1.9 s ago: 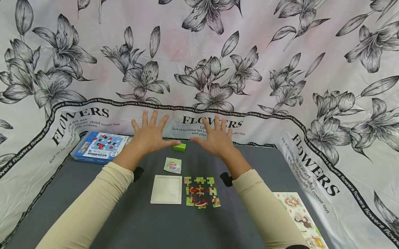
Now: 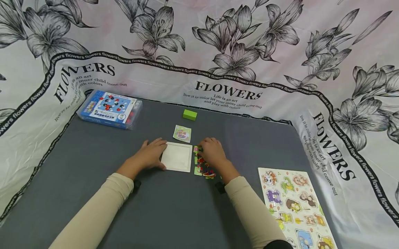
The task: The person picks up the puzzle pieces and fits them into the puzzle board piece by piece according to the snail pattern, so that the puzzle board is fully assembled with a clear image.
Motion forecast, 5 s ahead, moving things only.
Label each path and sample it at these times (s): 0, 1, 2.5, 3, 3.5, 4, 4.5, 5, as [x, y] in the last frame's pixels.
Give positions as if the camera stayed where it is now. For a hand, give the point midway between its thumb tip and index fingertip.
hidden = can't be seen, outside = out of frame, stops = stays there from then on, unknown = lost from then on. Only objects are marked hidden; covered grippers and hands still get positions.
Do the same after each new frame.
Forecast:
green corner puzzle piece with pink flower: [196, 149] [170, 149] stops
green edge puzzle piece: [209, 153] [209, 153] [209, 151] [201, 148] [180, 148] stops
right hand: [201, 149] [175, 150] [214, 152] [205, 149] [185, 150] [184, 150] [183, 150] [203, 145]

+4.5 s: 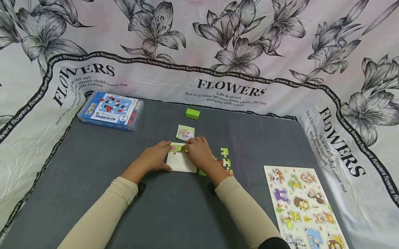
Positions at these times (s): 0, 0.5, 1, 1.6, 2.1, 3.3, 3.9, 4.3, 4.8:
green dotted corner puzzle piece: [224, 151] [225, 151] [225, 151] [225, 151] [210, 150] [190, 150] stops
right hand: [187, 150] [207, 144] [228, 151] [228, 151] [213, 151] [194, 151] [205, 155] stops

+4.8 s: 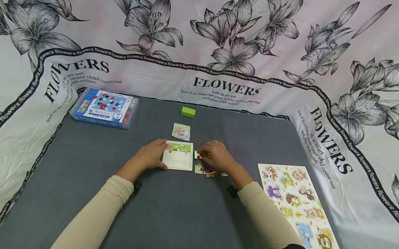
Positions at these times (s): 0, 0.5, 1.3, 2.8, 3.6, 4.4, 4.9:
green edge puzzle piece with red patch: [198, 155] [177, 155] [170, 154] stops
red snail shell puzzle piece: [209, 159] [209, 159] [209, 159] [209, 159] hidden [209, 160] [199, 158]
right hand: [203, 155] [183, 156] [175, 156] [176, 155] [197, 153] [213, 160] [203, 158]

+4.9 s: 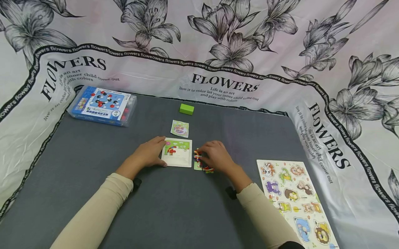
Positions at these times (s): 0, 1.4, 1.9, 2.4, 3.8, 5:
red snail shell puzzle piece: [198, 155] [176, 151] stops
green and cream edge puzzle piece: [220, 157] [220, 157] [220, 157] [220, 157] [218, 155] [185, 153]
right hand: [202, 155] [181, 152] [181, 151] [181, 152] [221, 155] [189, 153]

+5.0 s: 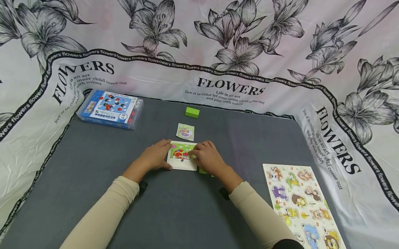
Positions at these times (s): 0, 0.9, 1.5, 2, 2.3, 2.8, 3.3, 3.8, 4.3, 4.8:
light green corner puzzle piece: [203, 171] [203, 169] [201, 165] [175, 163] stops
red and purple edge puzzle piece: [216, 172] [216, 172] [216, 172] [216, 172] [216, 172] [216, 172] [215, 172] [214, 171] [214, 171] [192, 164]
right hand: [194, 156] [202, 162] [204, 166] [181, 163] [178, 162] [178, 163] [195, 158] [214, 170] [215, 171] [196, 165]

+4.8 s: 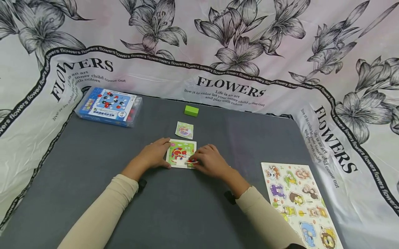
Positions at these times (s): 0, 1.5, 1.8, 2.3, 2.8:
red and purple edge puzzle piece: [191, 163] [181, 161] stops
green corner puzzle piece with red tab: hidden hidden [227, 168] [227, 169] [205, 164]
right hand: [195, 163] [209, 158] [225, 165] [229, 169] [210, 165]

